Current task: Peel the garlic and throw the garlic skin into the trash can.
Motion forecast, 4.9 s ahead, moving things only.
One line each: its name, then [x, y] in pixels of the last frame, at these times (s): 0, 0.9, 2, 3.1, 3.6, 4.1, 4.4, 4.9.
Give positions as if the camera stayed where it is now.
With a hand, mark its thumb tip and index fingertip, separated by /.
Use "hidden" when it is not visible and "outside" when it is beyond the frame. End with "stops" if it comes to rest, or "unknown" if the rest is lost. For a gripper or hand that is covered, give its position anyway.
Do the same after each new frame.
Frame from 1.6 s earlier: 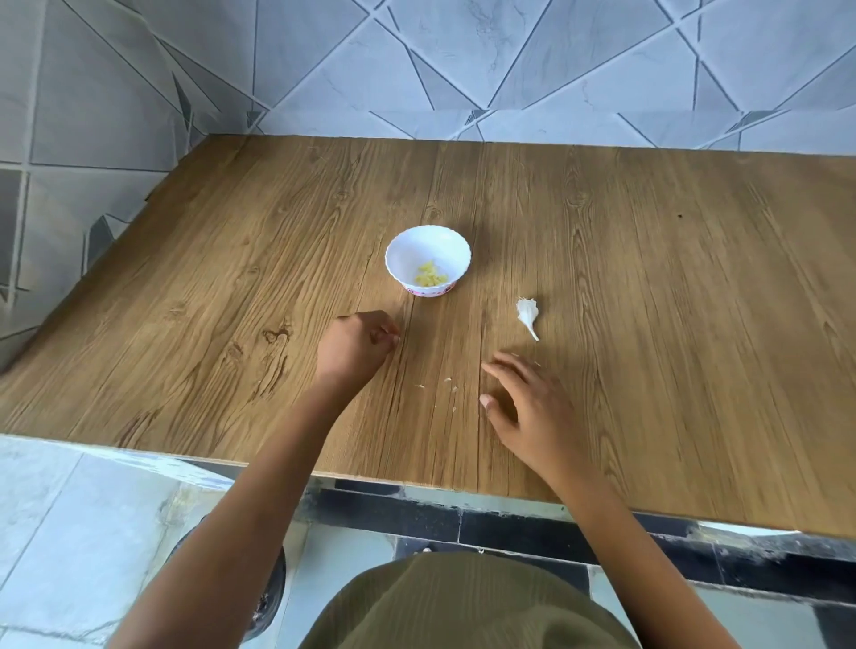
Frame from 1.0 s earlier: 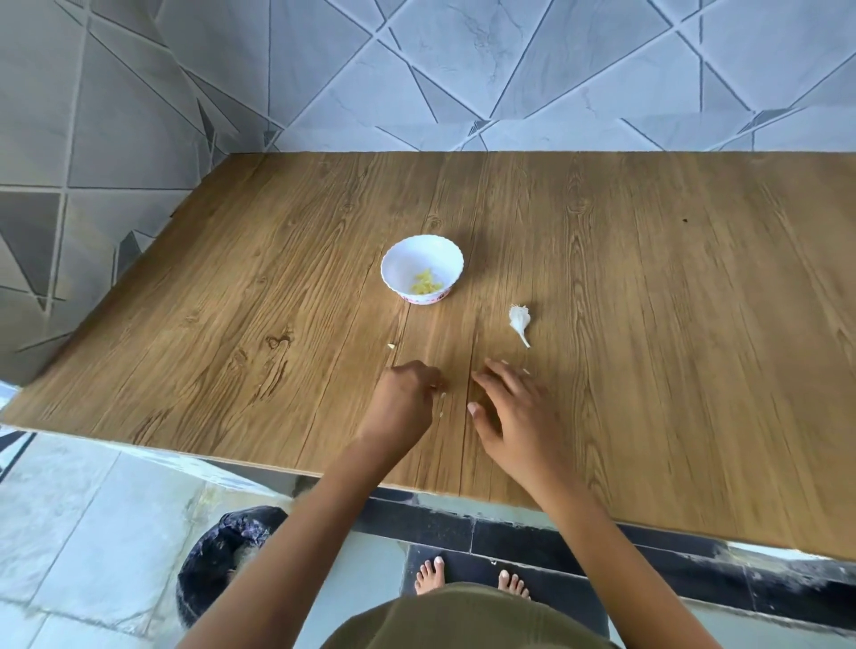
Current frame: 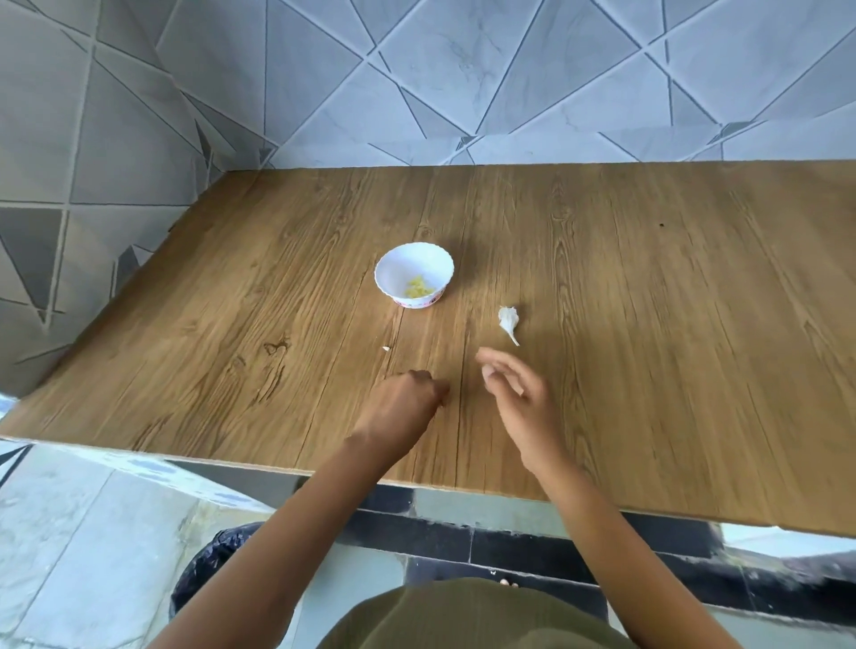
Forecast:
tiny garlic skin flakes: hidden hidden [461, 384] [456, 383] [250, 464] [129, 547] [185, 561] hidden
left hand: [430, 395]/[436, 395] [456, 366]/[468, 366] [432, 358]/[460, 349] [386, 358]/[406, 342] [169, 510]/[173, 485] [66, 617]/[70, 596] [153, 590]/[157, 574] [218, 568]/[220, 557]
right hand: [484, 367]/[475, 351] [483, 356]/[456, 357] [478, 355]/[450, 354] [471, 353]/[438, 353] [248, 432]/[214, 450] [114, 527]/[93, 550] [173, 536]/[174, 559] [220, 540]/[220, 570]

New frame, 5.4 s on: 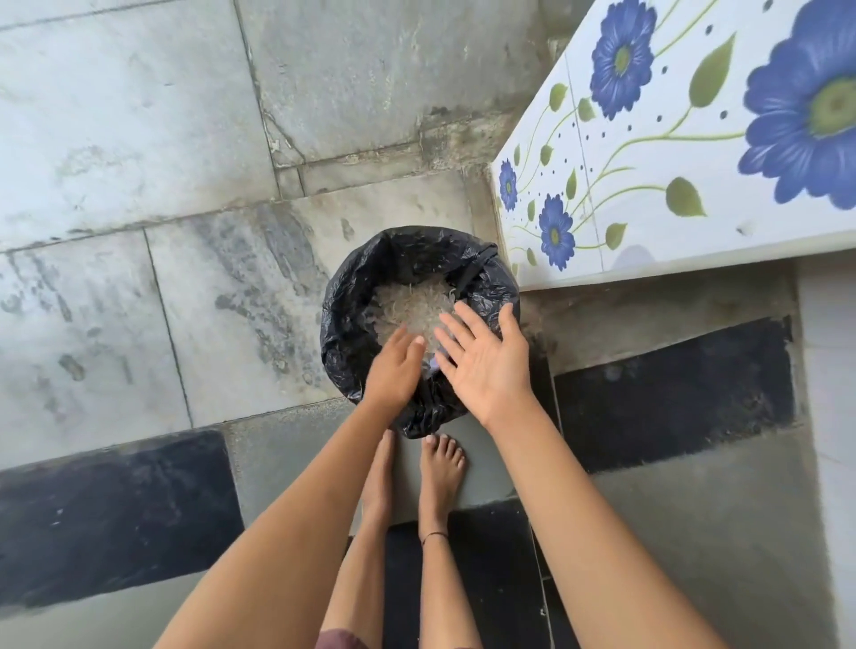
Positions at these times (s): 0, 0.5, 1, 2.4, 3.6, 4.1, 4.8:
left hand: [421, 337]/[420, 327] [426, 470]/[408, 373] unknown
right hand: [497, 305]/[450, 306] [537, 471]/[563, 392] unknown

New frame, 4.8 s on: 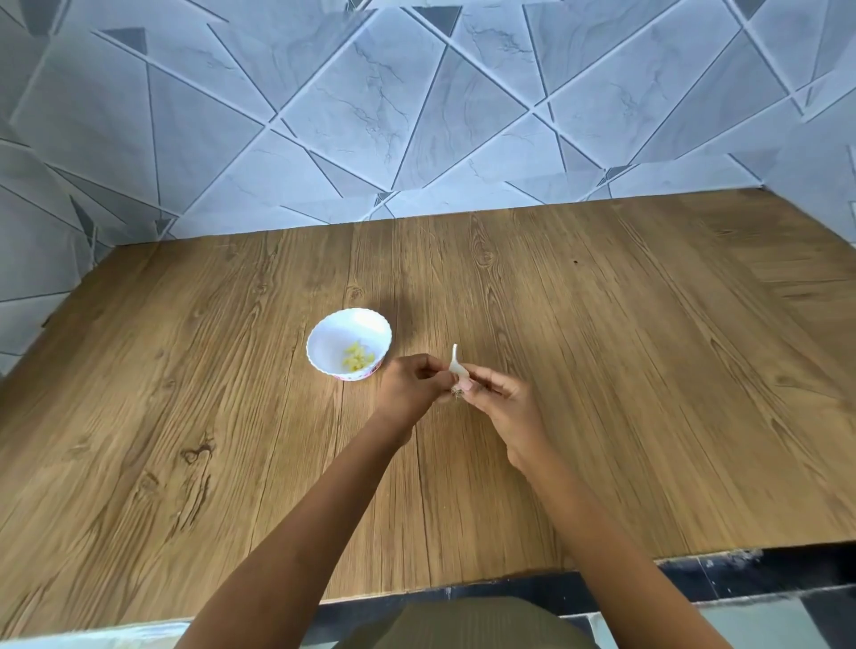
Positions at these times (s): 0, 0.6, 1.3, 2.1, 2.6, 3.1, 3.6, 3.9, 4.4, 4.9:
plump garlic clove: hidden hidden hidden hidden [426, 377] [398, 403] [378, 484] [381, 488] [383, 473] [390, 447]
left hand: [454, 377]/[454, 373] [462, 366]/[466, 361] [446, 374]/[452, 378] [435, 365]/[442, 366] [416, 373]/[423, 371] [403, 403]/[401, 399] [379, 482]/[379, 476] [384, 486]/[380, 482] [384, 472]/[381, 466] [387, 446]/[386, 446]
right hand: [459, 383]/[459, 363] [463, 381]/[465, 359] [466, 378]/[460, 372] [442, 368]/[443, 364] [450, 364]/[449, 370] [446, 378]/[446, 377] [409, 466]/[425, 425] [409, 470]/[425, 425] [402, 472]/[401, 449] [389, 447]/[391, 458]

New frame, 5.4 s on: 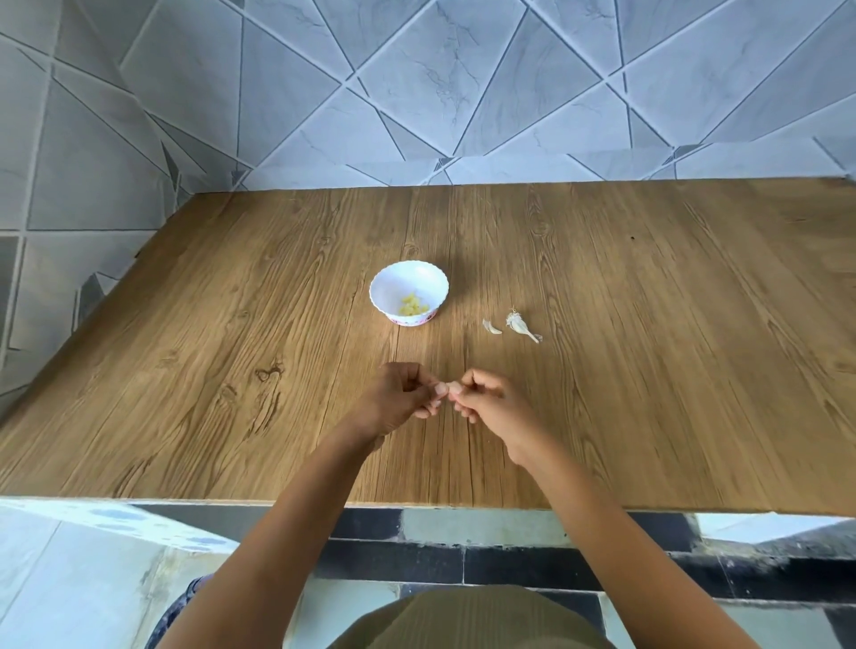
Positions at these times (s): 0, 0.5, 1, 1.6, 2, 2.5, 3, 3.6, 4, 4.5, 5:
plump garlic clove: [449, 389] [456, 388] [452, 383] [457, 382] [448, 377] [441, 385] [446, 387] [451, 377] [448, 379] [434, 373] [436, 382]
left hand: [447, 388]/[441, 395] [448, 383]/[440, 391] [427, 379]/[430, 387] [448, 379]/[454, 381] [443, 378]/[440, 379] [433, 379]/[438, 393] [432, 382]/[434, 387] [435, 377]/[433, 372] [437, 378]/[442, 381] [426, 383]/[430, 372] [426, 390]/[433, 378]
right hand: [448, 391]/[452, 402] [451, 388]/[459, 400] [452, 382]/[460, 397] [457, 382]/[453, 390] [453, 378]/[463, 390] [443, 389]/[443, 395] [453, 381]/[448, 399] [458, 379]/[453, 392] [457, 380]/[449, 393] [452, 394]/[460, 398] [439, 382]/[440, 377]

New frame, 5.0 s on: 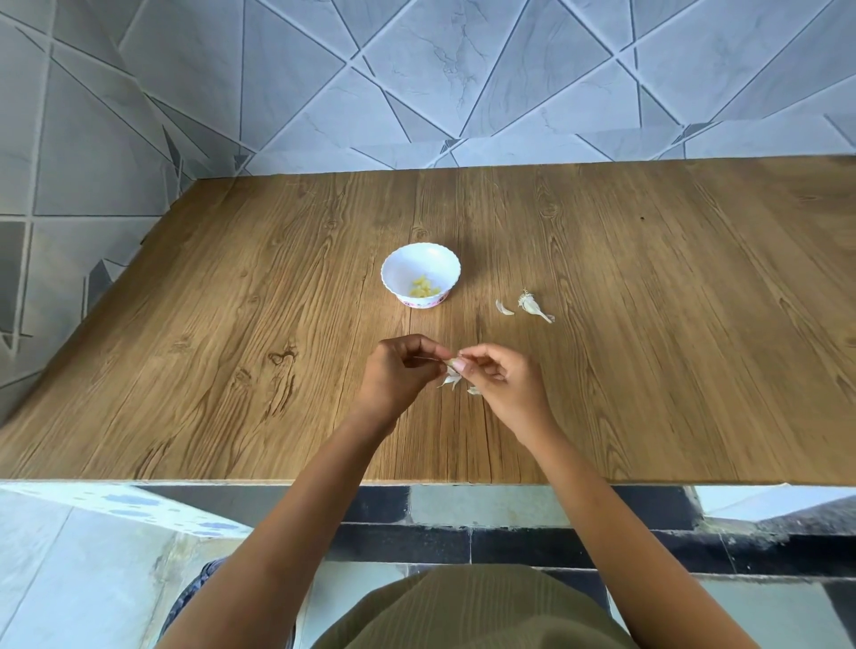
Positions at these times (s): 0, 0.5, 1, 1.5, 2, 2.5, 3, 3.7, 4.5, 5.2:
plump garlic clove: [452, 361] [456, 353] [450, 361] [422, 352] [407, 352] [394, 353] stops
papery white garlic skin pieces: [453, 380] [453, 380] [453, 380] [453, 380] [453, 380] [482, 384] [512, 382] [559, 379] [544, 387] [533, 378]
left hand: [442, 369]/[449, 357] [445, 355]/[449, 351] [438, 362]/[447, 354] [414, 354]/[420, 345] [391, 347]/[405, 338] [481, 385]/[489, 375] [498, 358]/[510, 354] [462, 332]/[487, 333] [464, 356]/[475, 355] [455, 352]/[469, 355]
right hand: [455, 362]/[455, 357] [471, 352]/[466, 358] [452, 372]/[456, 365] [490, 376]/[484, 356] [498, 391]/[507, 369] [505, 392]/[512, 359] [540, 349]/[515, 346] [559, 354]/[536, 348] [541, 356]/[519, 353] [530, 349]/[510, 347]

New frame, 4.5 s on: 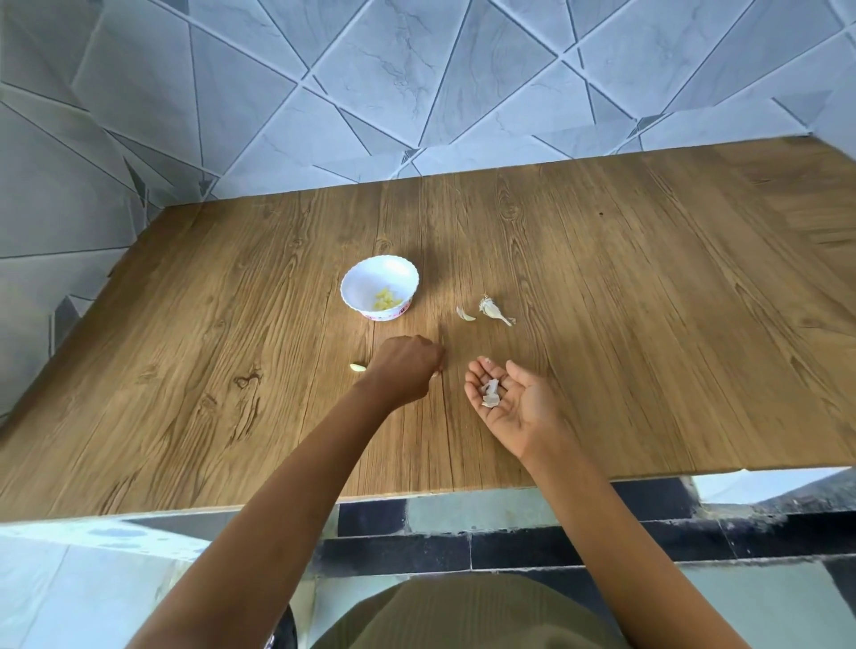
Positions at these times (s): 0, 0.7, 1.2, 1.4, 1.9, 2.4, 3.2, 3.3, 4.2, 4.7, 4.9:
papery white garlic skin pieces: [491, 393] [481, 384] [479, 385] [477, 385] [472, 384] [469, 383] [486, 394] [487, 395] [479, 392] stops
left hand: [426, 365]/[438, 364] [416, 362]/[431, 364] [428, 369]/[428, 370] [420, 363]/[418, 364] [463, 374]/[459, 365] [445, 364]/[464, 361] [451, 395]/[448, 393] [445, 395]/[442, 393] [477, 376]/[482, 370] [471, 371]/[486, 370] [450, 362]/[470, 361]
right hand: [499, 361]/[475, 360] [487, 354]/[465, 354] [485, 355]/[463, 355] [484, 355]/[462, 356] [478, 354]/[460, 354] [476, 355]/[461, 356] [496, 369]/[476, 359] [498, 370]/[479, 362] [487, 363]/[471, 360] stops

